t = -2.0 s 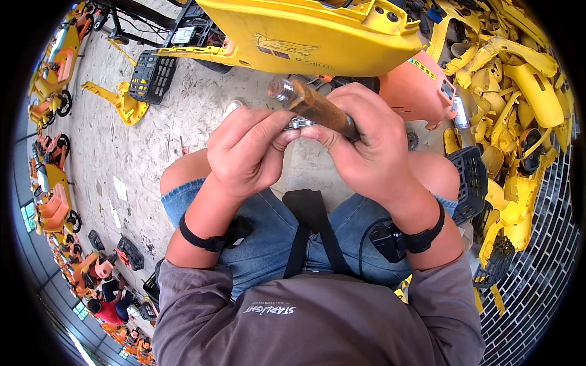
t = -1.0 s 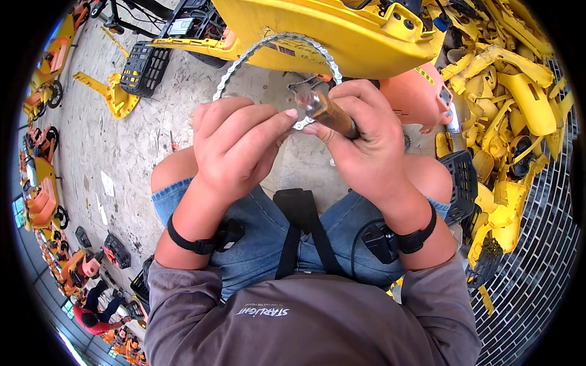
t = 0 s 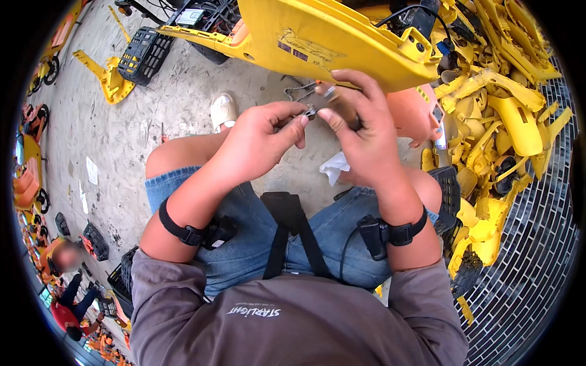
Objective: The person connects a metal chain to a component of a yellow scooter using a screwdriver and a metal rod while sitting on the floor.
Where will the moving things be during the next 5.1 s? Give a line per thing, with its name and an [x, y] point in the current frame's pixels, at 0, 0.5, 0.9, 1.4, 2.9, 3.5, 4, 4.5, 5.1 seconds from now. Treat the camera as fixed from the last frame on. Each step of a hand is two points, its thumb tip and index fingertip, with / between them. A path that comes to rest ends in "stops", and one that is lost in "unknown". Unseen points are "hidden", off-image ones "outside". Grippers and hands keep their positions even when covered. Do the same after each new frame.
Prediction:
silver metal chain loop: [309, 113] [299, 107] [297, 96] [296, 116] [265, 102] [273, 99] [277, 74] outside outside
rusty metal rod: [346, 112] [341, 97] [324, 104] [313, 120] [338, 109] [336, 97] [325, 74] [363, 55] outside
left hand: [305, 124]/[309, 117] [300, 104]/[313, 95] [296, 101]/[304, 96] [299, 114]/[304, 106] [300, 124]/[300, 111] [298, 128]/[300, 114] [280, 95]/[290, 85] outside outside
right hand: [328, 117]/[326, 93] [334, 123]/[329, 95] [320, 122]/[328, 100] [319, 135]/[322, 118] [320, 105]/[316, 106] [319, 97]/[315, 97] [304, 75]/[300, 72] [353, 72]/[354, 43] outside

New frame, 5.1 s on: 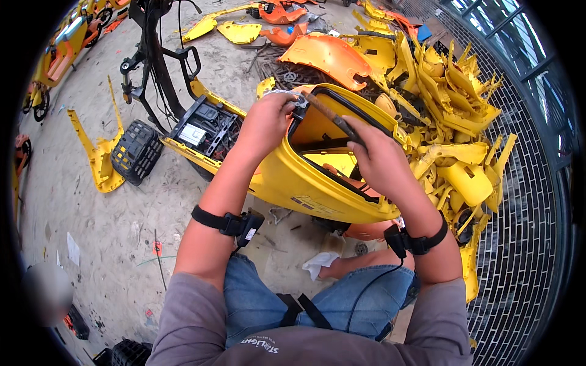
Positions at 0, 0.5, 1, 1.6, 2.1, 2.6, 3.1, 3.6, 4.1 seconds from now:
rusty metal rod: [346, 128] [331, 128] [354, 134] [357, 153] [332, 131] [325, 129] [329, 124] [336, 118] [369, 179]
left hand: [291, 106]/[293, 99] [290, 108]/[288, 102] [280, 105]/[281, 98] [290, 110]/[289, 107] [289, 110]/[288, 103] [290, 108]/[286, 106] [293, 107]/[285, 109] [291, 107]/[283, 109] [285, 100]/[286, 102]
right hand: [354, 145]/[350, 120] [336, 142]/[335, 121] [353, 157]/[355, 126] [356, 169]/[356, 147] [334, 142]/[331, 120] [327, 139]/[325, 115] [329, 135]/[329, 112] [333, 133]/[334, 110] [366, 191]/[367, 163]

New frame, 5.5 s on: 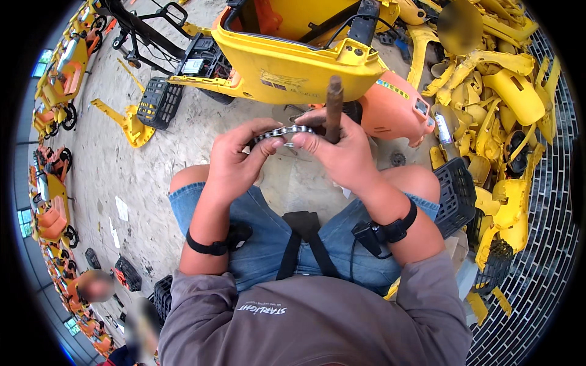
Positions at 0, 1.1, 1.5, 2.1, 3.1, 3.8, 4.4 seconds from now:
silver metal chain loop: [282, 133] [283, 139] [285, 137] [275, 134] hidden [244, 124] [250, 132]
rusty metal rod: [333, 128] [328, 133] [329, 119] [301, 116] [213, 112] [245, 155] [267, 183]
left hand: [279, 142]/[279, 129] [279, 137]/[273, 127] [285, 139]/[280, 126] [270, 128]/[265, 120] [229, 119]/[234, 111] [223, 118]/[220, 107] [234, 119]/[238, 108]
right hand: [296, 140]/[298, 123] [293, 138]/[294, 130] [297, 135]/[300, 127] [281, 126]/[282, 123] [239, 127]/[241, 124] [287, 147]/[290, 140] [488, 134]/[480, 132]

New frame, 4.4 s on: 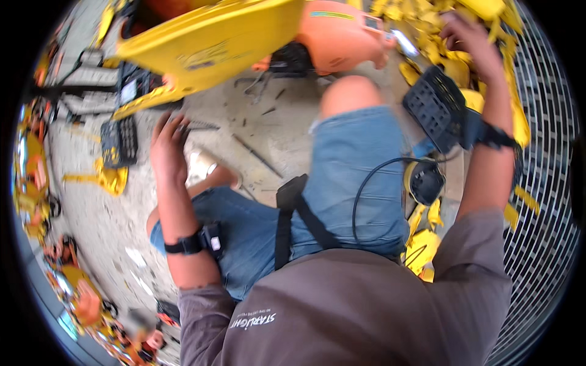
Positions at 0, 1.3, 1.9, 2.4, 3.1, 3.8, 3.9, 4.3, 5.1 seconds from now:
silver metal chain loop: [198, 127] [186, 120] [154, 129] [135, 157] [130, 172] [133, 164] [135, 161] [134, 159] [141, 144]
long black-handled screwdriver: hidden [374, 118] [344, 6] [140, 153] [148, 183] [146, 182] [147, 180] [143, 179] [133, 113]
left hand: [176, 124]/[176, 111] [146, 125]/[162, 106] [132, 135]/[120, 110] [125, 162]/[111, 144] [123, 183]/[104, 161] [126, 173]/[106, 158] [125, 171]/[108, 157] [124, 166]/[108, 155] [130, 148]/[121, 134]
right hand: [447, 21]/[439, 23] [369, 124]/[370, 132] [372, 30]/[359, 6] [241, 135]/[240, 135] [273, 152]/[260, 155] [270, 147]/[258, 149] [266, 146]/[248, 140] [261, 146]/[242, 137] [242, 128]/[243, 122]

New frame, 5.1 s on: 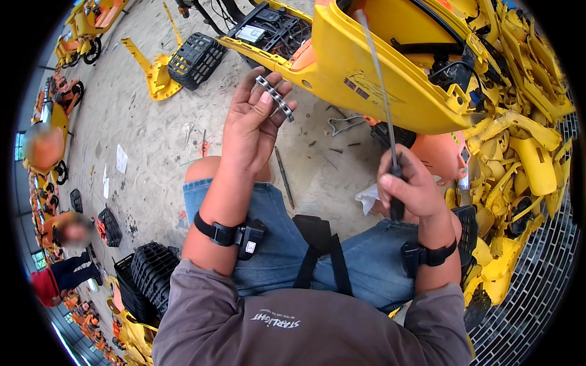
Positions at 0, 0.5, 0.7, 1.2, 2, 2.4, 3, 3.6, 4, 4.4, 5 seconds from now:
silver metal chain loop: [276, 98] [334, 130] [334, 131] [335, 134] [338, 135] [344, 140] [345, 165] [340, 140] [312, 101] [301, 94] [299, 94]
long black-handled screwdriver: [388, 117] [356, 117] [359, 113] [356, 113] [353, 110] [343, 108] [334, 119] [381, 122] [365, 148] [359, 153] [356, 159]
left hand: [267, 93]/[261, 69] [329, 128]/[325, 106] [329, 129]/[326, 107] [328, 128]/[327, 110] [338, 137]/[335, 116] [336, 140]/[337, 123] [344, 163]/[337, 169] [337, 143]/[342, 143] [313, 111]/[320, 100] [302, 104]/[305, 91] [301, 107]/[300, 94]
right hand: [383, 181]/[380, 174] [331, 158]/[341, 143] [338, 151]/[345, 141] [341, 151]/[344, 139] [343, 151]/[351, 141] [348, 154]/[355, 145] [352, 164]/[354, 153] [381, 147]/[373, 142] [385, 175]/[375, 176] [377, 180]/[371, 177] [373, 184]/[363, 179]

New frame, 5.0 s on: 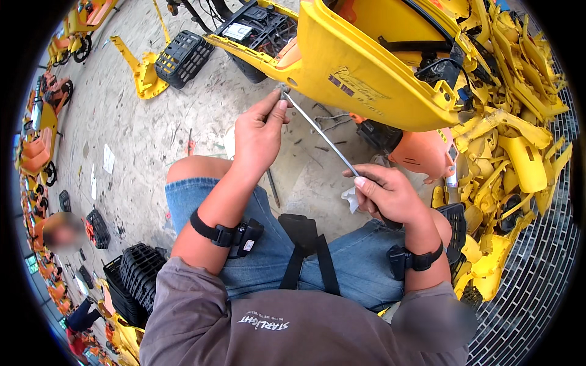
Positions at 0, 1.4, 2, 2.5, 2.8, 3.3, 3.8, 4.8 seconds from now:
silver metal chain loop: [283, 91] [252, 99] [250, 99] [263, 96] [269, 91] [274, 89] [279, 85] [336, 147]
long black-handled screwdriver: [341, 156] [342, 154] [341, 158] [342, 161] [344, 167] [343, 170] [342, 174] [367, 124]
left hand: [284, 104]/[284, 91] [285, 107]/[287, 96] [281, 109]/[284, 97] [284, 105]/[285, 93] [286, 102]/[287, 89] [285, 102]/[285, 89] [285, 100]/[286, 86] [328, 141]/[337, 144]
right hand: [358, 182]/[348, 177] [355, 181]/[353, 162] [351, 178]/[346, 163] [350, 179]/[340, 171] [351, 179]/[334, 178] unknown

